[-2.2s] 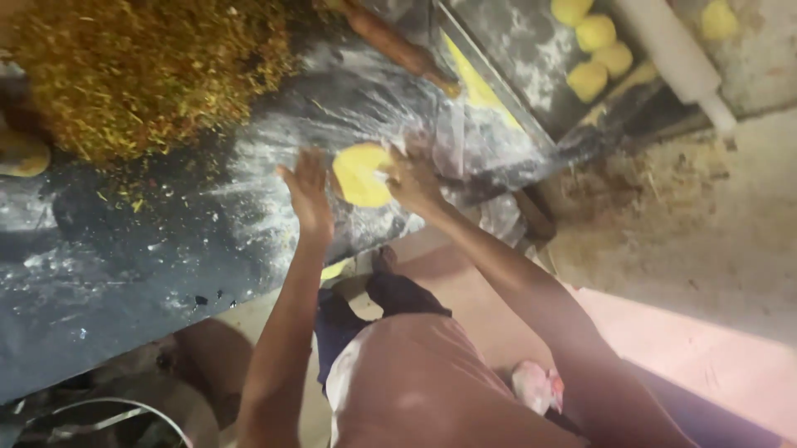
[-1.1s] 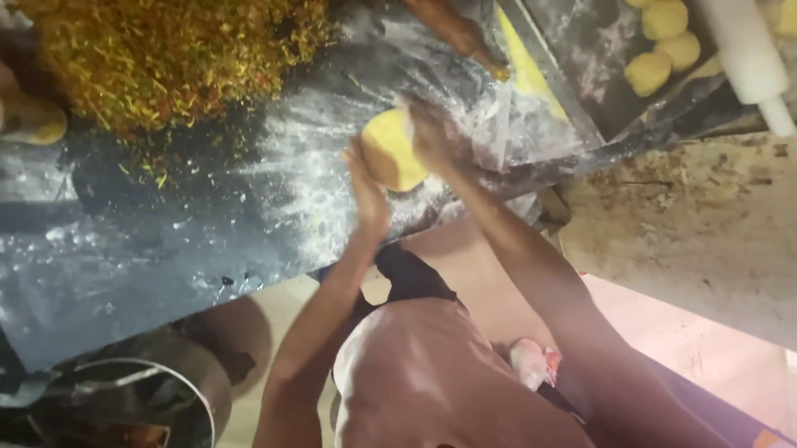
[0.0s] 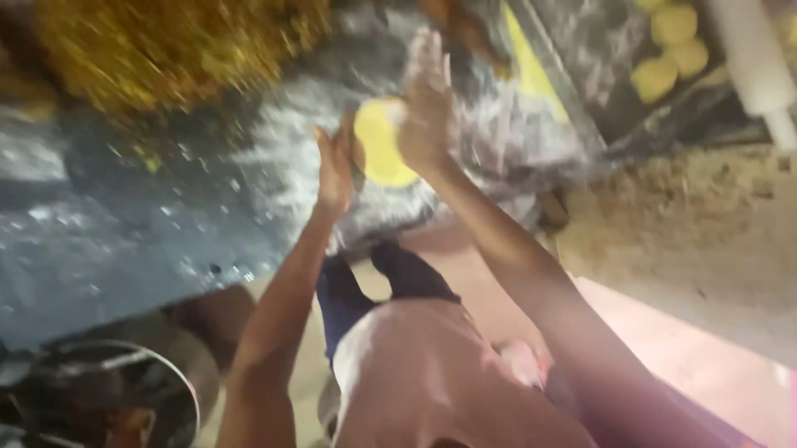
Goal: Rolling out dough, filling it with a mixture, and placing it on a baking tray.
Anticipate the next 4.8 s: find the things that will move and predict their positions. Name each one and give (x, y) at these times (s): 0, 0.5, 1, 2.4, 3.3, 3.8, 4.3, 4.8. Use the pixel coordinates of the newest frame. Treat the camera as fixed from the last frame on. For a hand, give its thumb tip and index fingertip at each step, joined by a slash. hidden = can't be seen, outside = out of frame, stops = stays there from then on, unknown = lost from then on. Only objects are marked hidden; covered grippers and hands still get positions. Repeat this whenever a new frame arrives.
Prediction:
flat yellow dough disc: (389, 142) (367, 151) (369, 145) (370, 162) (362, 141) (387, 142) (377, 130) (384, 142)
left hand: (316, 136)/(353, 113) (311, 177)/(328, 153) (298, 160)/(324, 135) (362, 222)/(360, 194) (321, 162)/(330, 158) (335, 173)/(339, 152) (303, 156)/(318, 123) (283, 130)/(324, 103)
right hand: (403, 103)/(411, 61) (357, 100)/(354, 63) (383, 91)/(398, 57) (347, 75)/(373, 20) (373, 114)/(361, 90) (406, 93)/(404, 61) (381, 98)/(391, 52) (337, 87)/(350, 39)

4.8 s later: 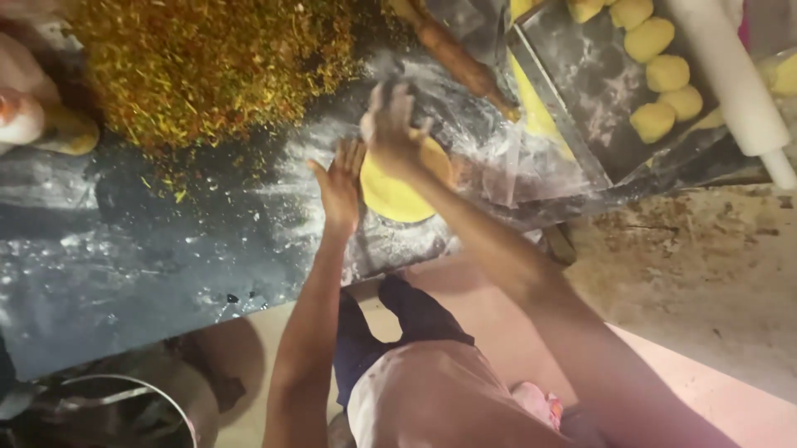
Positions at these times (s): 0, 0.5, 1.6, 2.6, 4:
flat yellow dough disc: (406, 175) (394, 166) (388, 164) (384, 167) outside
left hand: (314, 164)/(350, 139) (323, 205)/(339, 175) (304, 198)/(336, 169) (350, 262)/(340, 241) outside
right hand: (365, 126)/(378, 84) (381, 123)/(399, 82) (370, 158)/(379, 120) (386, 132)/(391, 107) outside

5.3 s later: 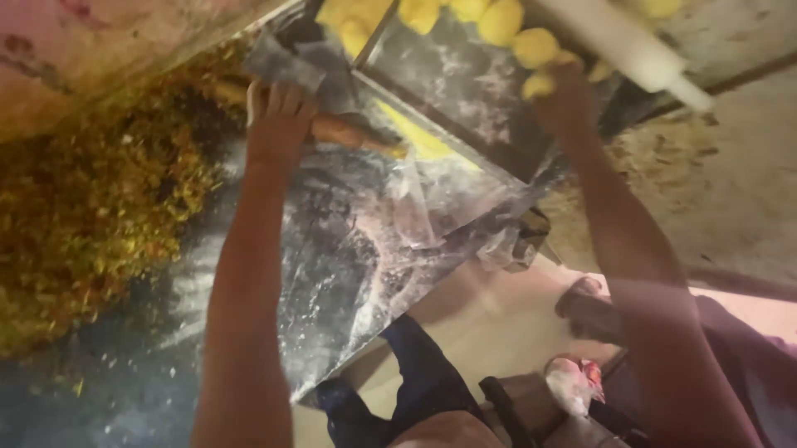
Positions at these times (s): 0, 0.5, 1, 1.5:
brown wooden rolling pin: (305, 122) (215, 302) (208, 415) (183, 367)
yellow dough ball: (543, 85) (319, 293) (314, 307) (270, 366)
left hand: (303, 138)/(309, 102) (240, 318)/(205, 301) (243, 389)/(200, 387) (220, 366)/(188, 354)
right hand: (541, 92)/(549, 66) (314, 285)/(317, 256) (313, 253)/(324, 253) (275, 281)/(272, 232)

